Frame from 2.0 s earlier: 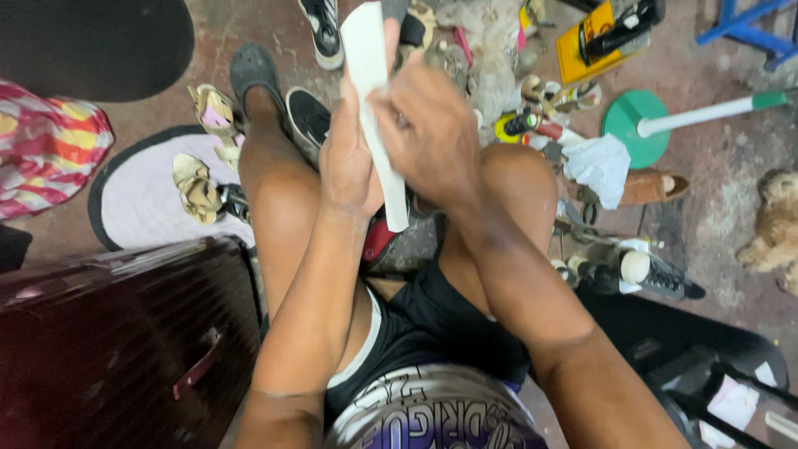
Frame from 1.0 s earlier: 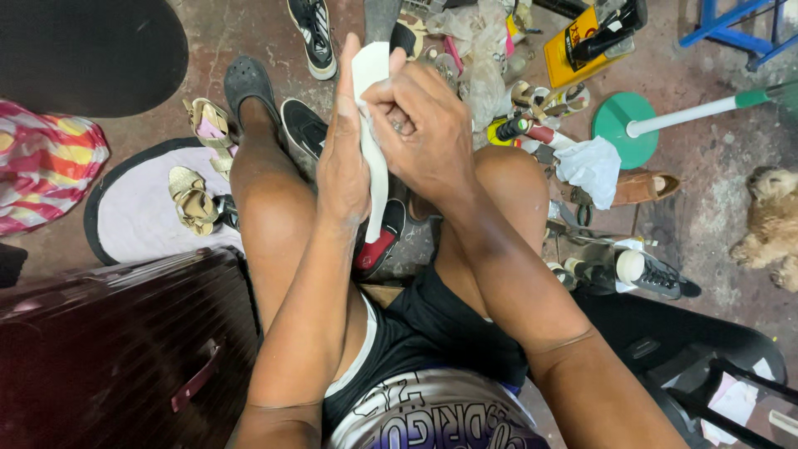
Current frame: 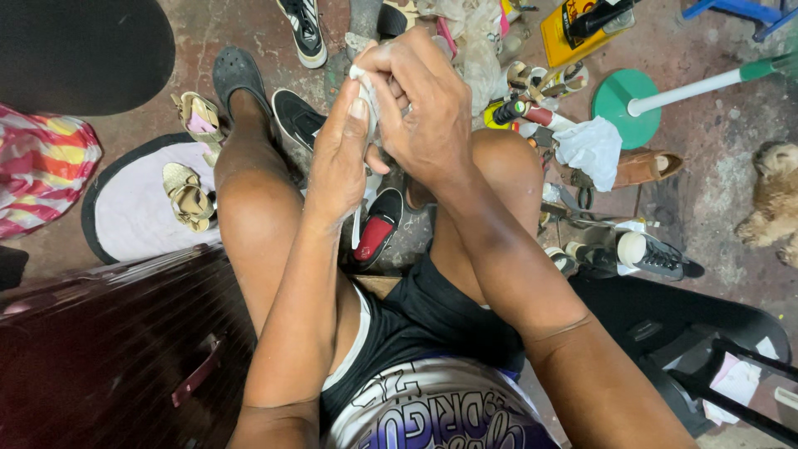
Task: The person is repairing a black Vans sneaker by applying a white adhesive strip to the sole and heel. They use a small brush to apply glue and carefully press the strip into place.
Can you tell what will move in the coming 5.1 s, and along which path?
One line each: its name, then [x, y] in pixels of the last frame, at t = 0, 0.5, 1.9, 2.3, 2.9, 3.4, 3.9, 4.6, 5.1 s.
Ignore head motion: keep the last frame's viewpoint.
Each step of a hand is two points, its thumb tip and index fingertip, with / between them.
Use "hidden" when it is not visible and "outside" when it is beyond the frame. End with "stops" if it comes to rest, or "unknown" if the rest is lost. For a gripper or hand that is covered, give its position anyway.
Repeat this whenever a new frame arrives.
white rubber strip: [370, 125] [354, 139] [344, 111] [337, 110] [346, 101] [354, 110] [328, 92] [351, 72] [340, 66]
small white cloth wad: [357, 74] [339, 129] [342, 141] [359, 162] [347, 130] [343, 97] [349, 152] [353, 116] [340, 125]
left hand: [357, 100]/[365, 59] [296, 87]/[335, 34] [315, 87]/[347, 43] [298, 80]/[337, 37] [262, 93]/[358, 54] [264, 78]/[375, 47] [280, 81]/[326, 40] [325, 99]/[379, 68] [306, 99]/[346, 59]
right hand: [368, 68]/[369, 65] [349, 128]/[345, 117] [346, 138]/[342, 129] [362, 162]/[366, 158] [350, 134]/[353, 124] [355, 95]/[356, 86] [345, 148]/[346, 144] [353, 113]/[358, 107] [344, 116]/[342, 104]

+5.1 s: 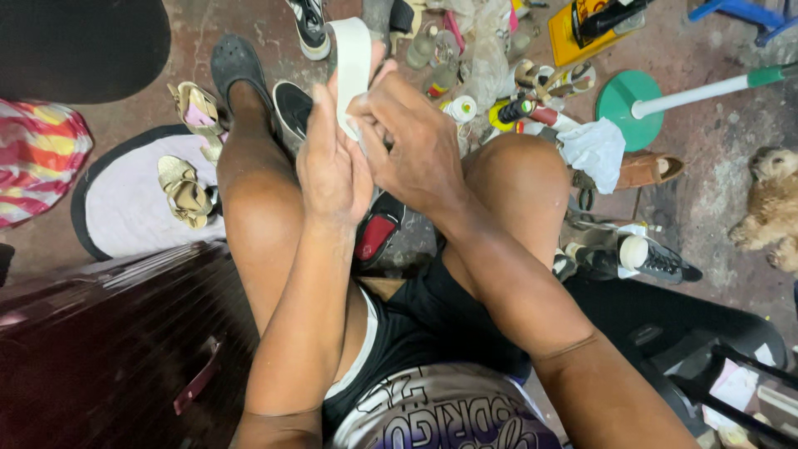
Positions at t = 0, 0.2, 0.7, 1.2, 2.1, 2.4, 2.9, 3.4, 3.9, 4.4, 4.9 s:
white rubber strip: [353, 62] [362, 74] [350, 61] [343, 61] [343, 64] [338, 69] [355, 119] [361, 186] [370, 193] hidden hidden
small white cloth wad: [353, 125] [370, 62] [348, 94] [343, 126] [341, 128] [331, 128] [451, 88] [587, 138] [544, 169] [517, 188] [508, 210]
left hand: [317, 95]/[358, 55] [335, 99]/[366, 58] [316, 91]/[355, 54] [317, 89]/[350, 51] [319, 87]/[348, 56] [312, 89]/[345, 53] [344, 118]/[364, 115] [358, 187]/[359, 183] [372, 206]/[363, 207] [381, 188]/[367, 191] [384, 153]/[380, 158]
right hand: [357, 115]/[356, 102] [378, 63]/[382, 55] [358, 90]/[357, 79] [344, 116]/[347, 110] [340, 113]/[341, 105] [334, 128]/[337, 120] [450, 85]/[454, 86] [592, 137]/[595, 131] [510, 199]/[503, 196] [516, 183]/[516, 178] [512, 210]/[514, 203]

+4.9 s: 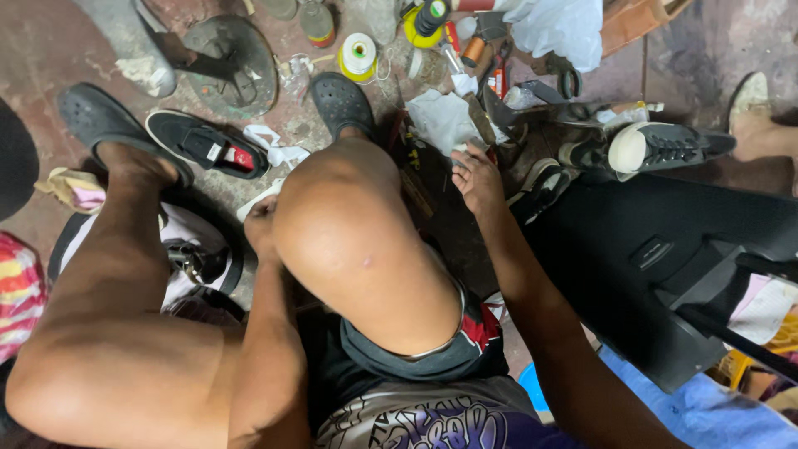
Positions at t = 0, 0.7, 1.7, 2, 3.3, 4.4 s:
small red heel label: hidden hidden hidden hidden outside [353, 232]
left hand: [277, 177]/[278, 180] [71, 368]/[64, 363] [133, 126]/[129, 124] [145, 130]/[141, 128] [162, 227]/[151, 222] [357, 256]/[354, 254]
right hand: [463, 152]/[464, 140] [454, 163]/[452, 153] [407, 101]/[415, 97] outside outside [372, 226]/[368, 225]

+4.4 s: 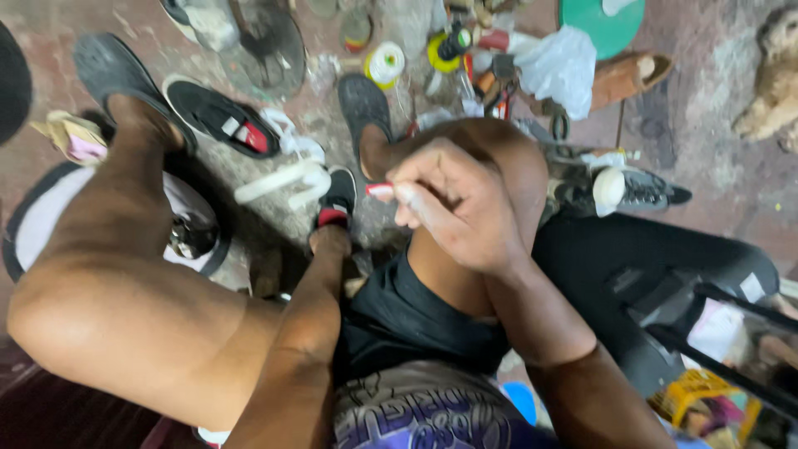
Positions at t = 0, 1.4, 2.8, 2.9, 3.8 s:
black Vans sneaker with red insole: [334, 206] [244, 413] [187, 411] [201, 397] [203, 380]
small red heel label: [380, 191] [354, 356] [303, 392] [297, 395] [294, 392]
left hand: [349, 253]/[346, 251] [263, 343]/[269, 268] [294, 396]/[228, 407] [300, 387]/[245, 403] [310, 386]/[285, 396]
right hand: [399, 187]/[396, 185] [377, 346]/[378, 336] [325, 386]/[324, 384] [323, 391]/[321, 389] [305, 389]/[305, 396]

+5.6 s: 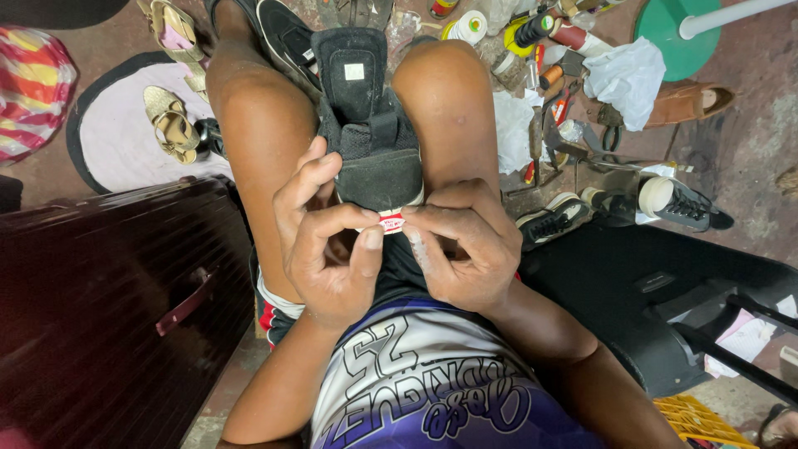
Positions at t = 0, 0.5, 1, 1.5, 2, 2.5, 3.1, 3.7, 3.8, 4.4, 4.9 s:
small red heel label: [390, 222] [388, 226] [387, 226] [387, 226] [391, 225] [390, 226] [387, 213] [380, 185] [382, 184] [383, 194] [394, 218]
left hand: [376, 223]/[371, 219] [379, 221]/[348, 207] [382, 221]/[339, 201] [384, 221]/[338, 202] [389, 220]/[338, 197] [381, 221]/[341, 201] [370, 215]/[323, 158] [363, 186]/[331, 100] [362, 187]/[332, 102] [363, 196]/[329, 118] [374, 217]/[332, 152]
right hand: [407, 221]/[416, 209] [409, 231]/[429, 206] [404, 228]/[424, 209] [404, 229]/[420, 207] [405, 226]/[424, 199] [403, 229]/[422, 199] [399, 210]/[424, 189] [395, 183]/[416, 157] [395, 182]/[417, 155] [397, 196]/[420, 173] [407, 213]/[429, 204]

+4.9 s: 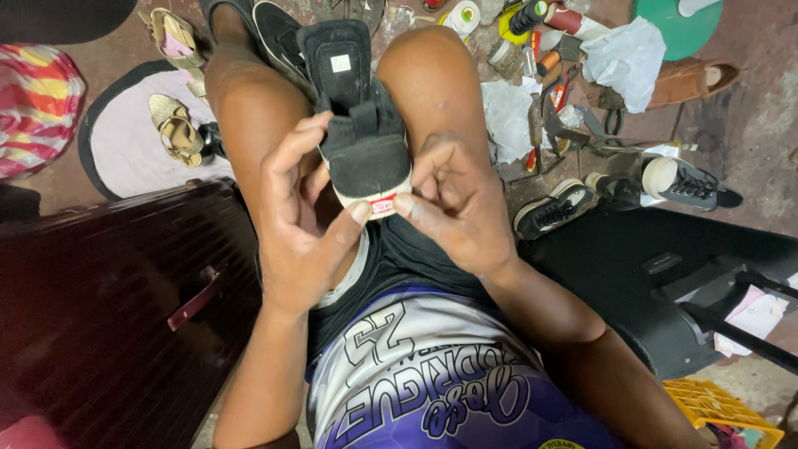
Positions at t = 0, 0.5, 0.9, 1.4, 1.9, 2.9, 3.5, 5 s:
small red heel label: [383, 206] [394, 230] [389, 227] [376, 216] [375, 207] [373, 204] stops
left hand: [363, 205]/[317, 142] [383, 231]/[325, 179] [380, 226]/[318, 187] [361, 214]/[349, 216] [382, 216]/[369, 212] [381, 206]/[369, 208] [381, 204]/[369, 207] [375, 201]/[357, 202]
right hand: [396, 200]/[417, 190] [408, 230]/[429, 209] [407, 228]/[406, 224] [397, 217]/[385, 211] [395, 215]/[381, 207] [398, 216]/[377, 202] [397, 213]/[380, 198] [385, 211]/[386, 190]

